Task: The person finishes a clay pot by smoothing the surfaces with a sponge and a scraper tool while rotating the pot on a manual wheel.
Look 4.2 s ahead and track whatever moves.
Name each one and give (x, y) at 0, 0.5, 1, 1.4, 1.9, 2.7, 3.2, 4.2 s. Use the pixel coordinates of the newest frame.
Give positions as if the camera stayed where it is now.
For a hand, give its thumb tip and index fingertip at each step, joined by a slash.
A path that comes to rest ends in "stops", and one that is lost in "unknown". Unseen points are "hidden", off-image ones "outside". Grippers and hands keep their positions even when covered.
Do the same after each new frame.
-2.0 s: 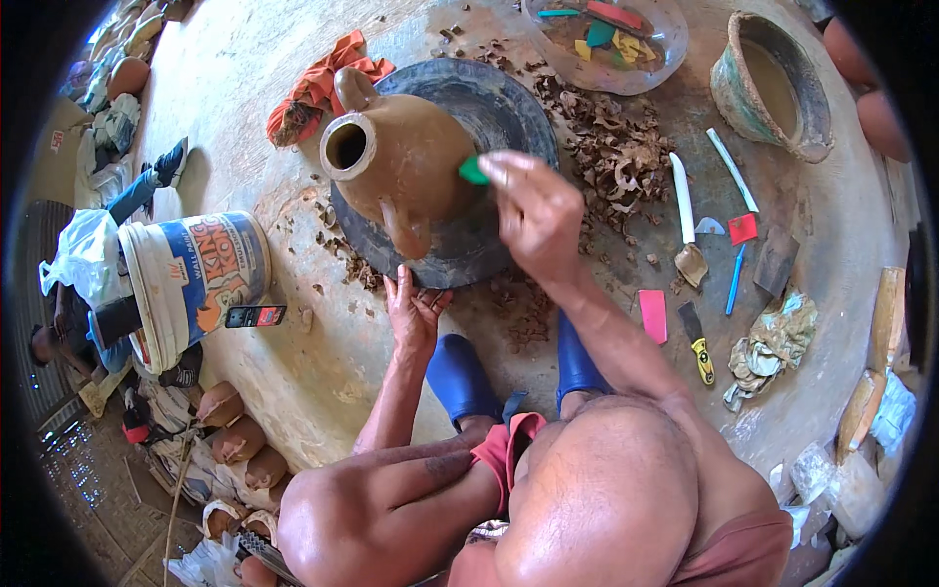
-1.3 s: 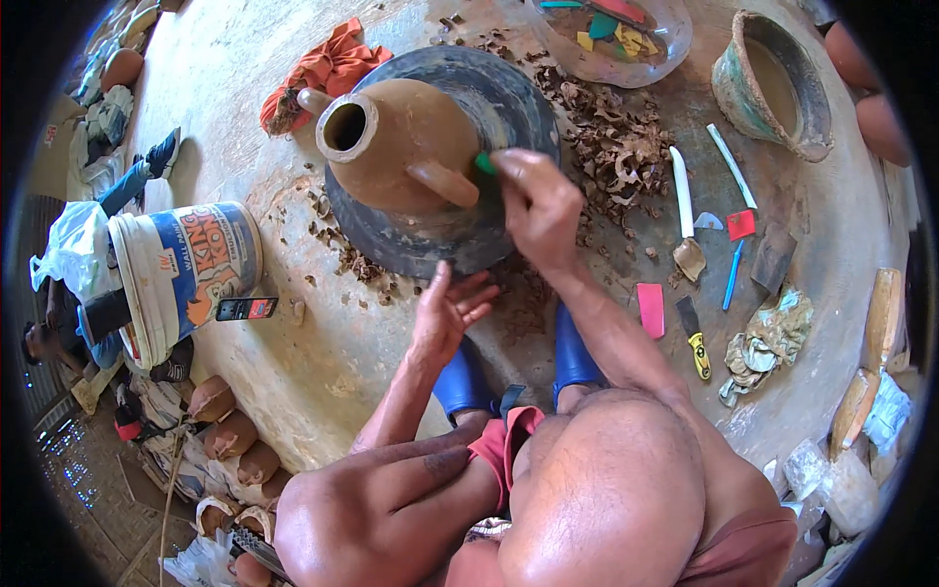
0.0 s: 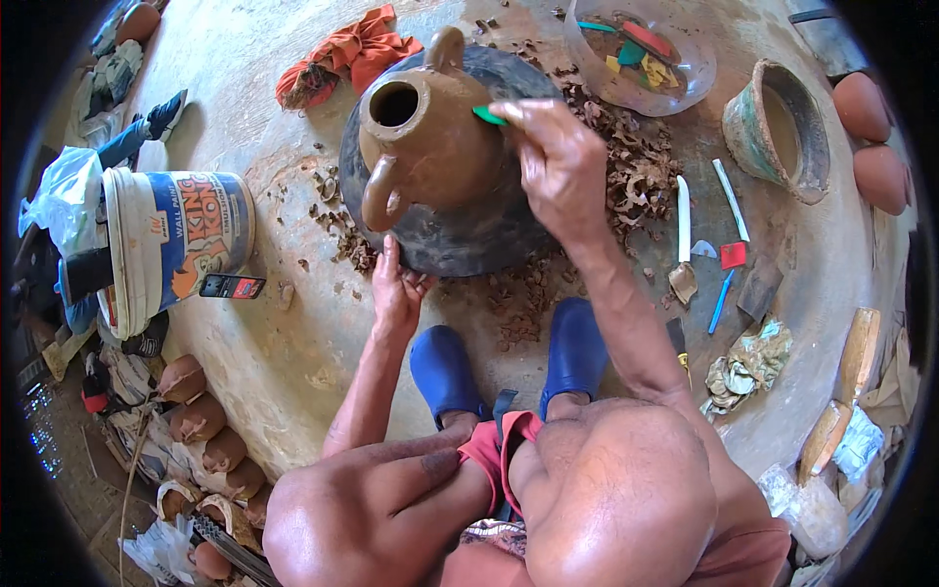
two-handled clay pot: (428, 139) (423, 138) (423, 136) (412, 142) (419, 141) (401, 149) (431, 150) (434, 170)
green plastic scraper: (490, 114) (502, 141) (508, 159) (618, 153) (655, 160) (700, 296) stops
translucent pale plastic scraper: (704, 249) (704, 249) (704, 249) (704, 249) (704, 249) (694, 245) (731, 221) (617, 44)
left hand: (386, 238)/(405, 233) (417, 252)/(436, 250) (405, 249)/(422, 247) (428, 258)/(446, 258) (449, 265)/(465, 266) (379, 254)/(392, 248) (368, 230)/(385, 227) (341, 153)/(357, 158)
right hand: (509, 132)/(492, 109) (520, 162)/(510, 136) (519, 191)/(494, 175) (631, 182)/(625, 148) (664, 182)/(659, 157) (710, 257)/(701, 237) (731, 224)/(727, 205) (634, 47)/(627, 48)

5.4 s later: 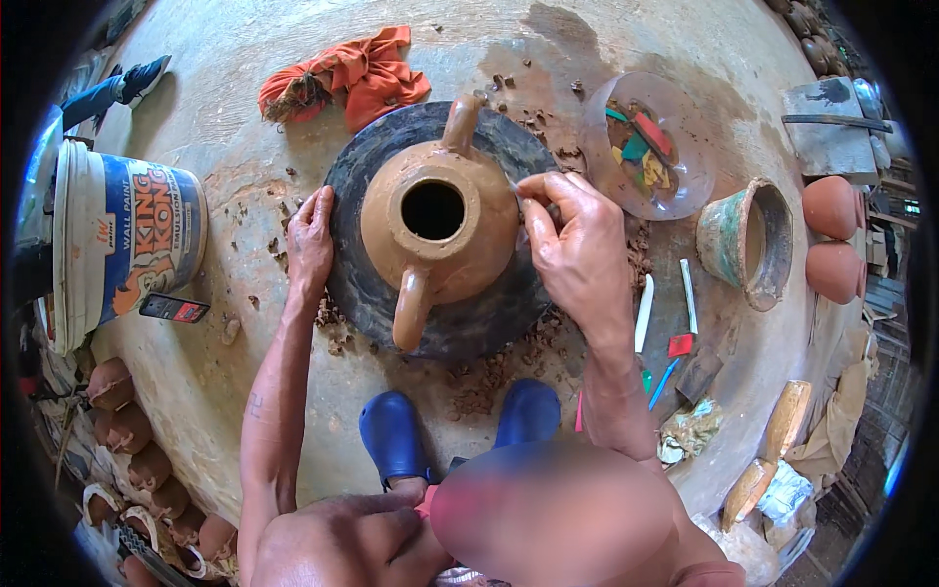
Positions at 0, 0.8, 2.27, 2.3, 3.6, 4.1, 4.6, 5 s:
translucent pale plastic scraper: (518, 192) (513, 220) (501, 298) (503, 300) (555, 302) (518, 296) (521, 286) (531, 282)
left hand: (325, 191)/(329, 190) (319, 218)/(324, 217) (320, 230)/(320, 227) (318, 231)/(320, 228) (318, 241)/(323, 241) (317, 242)/(319, 241) (316, 244)/(319, 242) (323, 269)/(329, 266)
right hand: (535, 199)/(528, 190) (522, 221)/(520, 206) (502, 272)/(478, 261) (503, 275)/(477, 267) (530, 263)/(524, 250) (514, 281)/(505, 263) (505, 274)/(491, 260) (528, 267)/(521, 252)

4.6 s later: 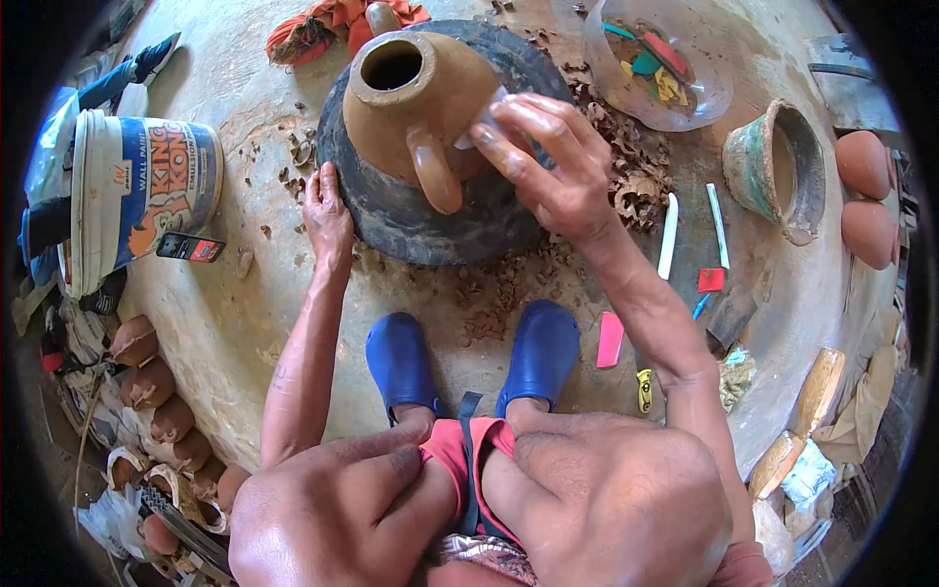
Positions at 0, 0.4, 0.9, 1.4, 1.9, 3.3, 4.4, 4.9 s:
translucent pale plastic scraper: (483, 120) (513, 146) (493, 162) (497, 86) (498, 128) (458, 87) (498, 69) (506, 103)
left hand: (326, 165)/(332, 168) (333, 189)/(343, 192) (369, 216)/(384, 215) (342, 184)/(357, 183) (347, 196)/(359, 192) (453, 242)/(475, 255) (438, 243)/(451, 248) (393, 211)/(406, 216)
right hand: (498, 157)/(477, 135) (532, 162)/(520, 142) (513, 141)/(512, 126) (529, 99)/(519, 78) (516, 149)/(505, 123) (472, 55)/(463, 50) (518, 44)/(510, 46) (500, 53)/(499, 60)

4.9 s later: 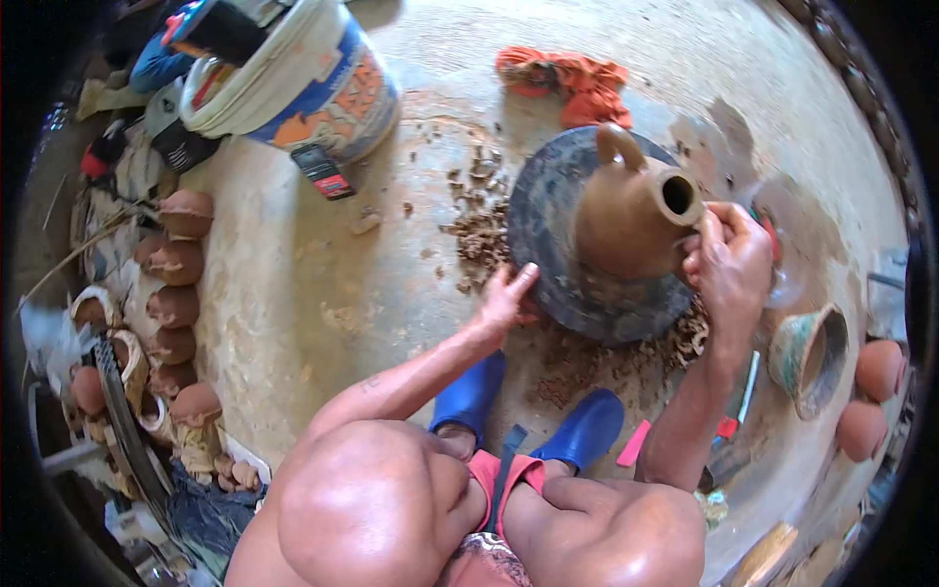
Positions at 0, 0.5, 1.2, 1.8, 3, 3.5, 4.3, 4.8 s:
translucent pale plastic scraper: (690, 244) (707, 242) (693, 216) (695, 228) (679, 233) (696, 243) (713, 238) (671, 248)
left hand: (534, 262)/(530, 271) (533, 262)/(521, 258) (513, 244)/(512, 246) (550, 307)/(543, 301) (518, 252)/(519, 256) (511, 247)/(513, 254) (526, 276)/(523, 275) (516, 268)/(514, 266)
right hand: (706, 212)/(698, 212) (729, 236)/(725, 226) (698, 227)/(699, 223) (705, 234)/(702, 234) (700, 206)/(692, 208) (717, 228)/(714, 222) (726, 247)/(730, 231) (681, 264)/(678, 250)

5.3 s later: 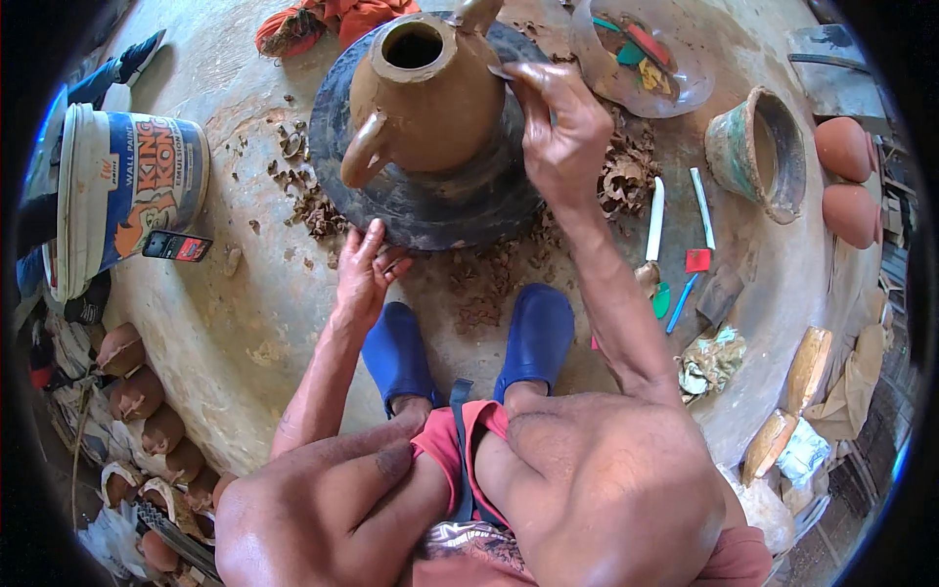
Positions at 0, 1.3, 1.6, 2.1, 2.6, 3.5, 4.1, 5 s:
translucent pale plastic scraper: (500, 72) (480, 102) (487, 126) (497, 136) (520, 108) (501, 86) (460, 142) (435, 33)
left hand: (376, 224)/(381, 220) (368, 215)/(383, 216) (372, 216)/(385, 218) (372, 219)/(388, 220) (349, 204)/(366, 204) (356, 202)/(372, 203) (362, 210)/(370, 209) (334, 148)/(350, 157)
right hand: (523, 90)/(512, 72) (506, 139)/(478, 107) (495, 162)/(465, 132) (498, 177)/(473, 157) (530, 120)/(530, 104) (516, 110)/(519, 89) (492, 150)/(481, 130) (510, 43)/(453, 19)

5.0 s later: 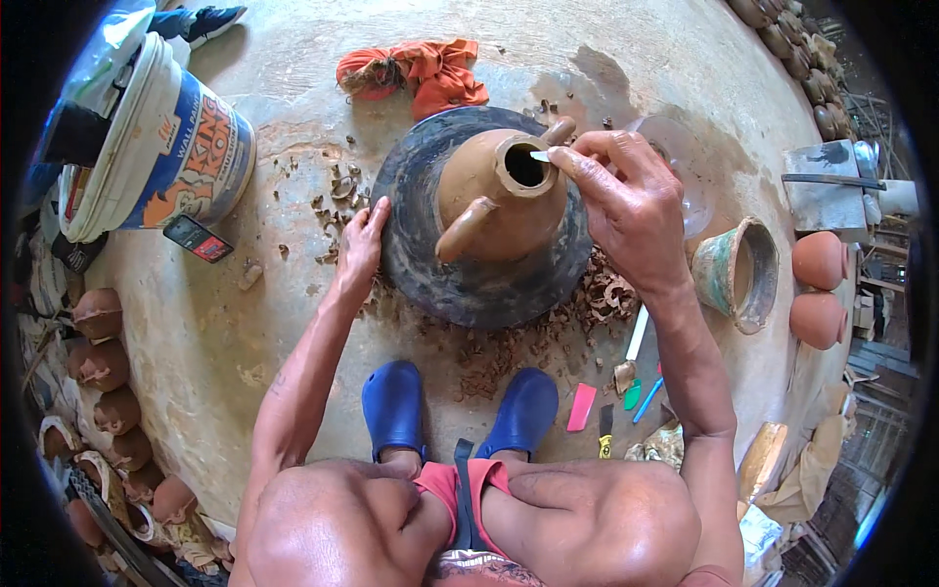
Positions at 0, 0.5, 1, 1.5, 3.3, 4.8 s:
translucent pale plastic scraper: (541, 156) (508, 165) (518, 172) (520, 187) (651, 290) (654, 338)
left hand: (384, 202)/(389, 212) (423, 282)/(417, 285) (459, 329)/(458, 335) (472, 334)/(476, 351) (374, 245)/(384, 245) (369, 199)/(356, 197)
right hand: (591, 181)/(562, 153) (594, 192)/(563, 169) (596, 187)/(561, 166) (583, 194)/(549, 171) (646, 304)/(645, 294) (547, 167)/(588, 142)

